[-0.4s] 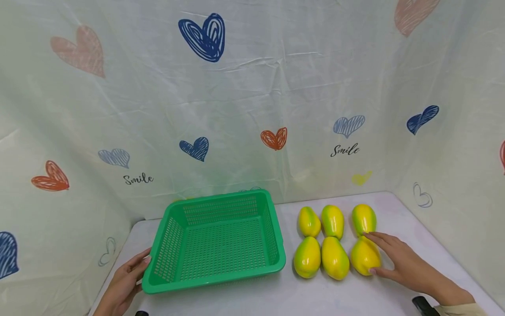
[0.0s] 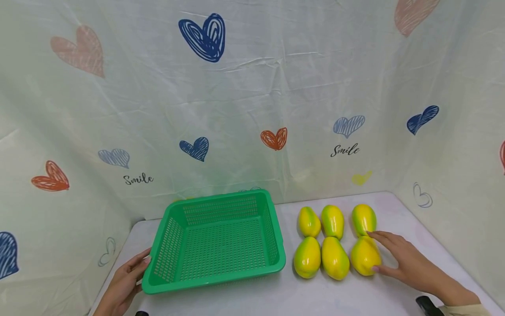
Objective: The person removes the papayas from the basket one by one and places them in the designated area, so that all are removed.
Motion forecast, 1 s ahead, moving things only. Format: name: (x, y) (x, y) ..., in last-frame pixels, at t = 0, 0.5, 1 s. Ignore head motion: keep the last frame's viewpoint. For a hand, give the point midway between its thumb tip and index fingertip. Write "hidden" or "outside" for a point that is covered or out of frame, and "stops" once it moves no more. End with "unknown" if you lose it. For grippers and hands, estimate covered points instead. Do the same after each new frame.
right hand: (371, 256) (378, 255) (382, 253)

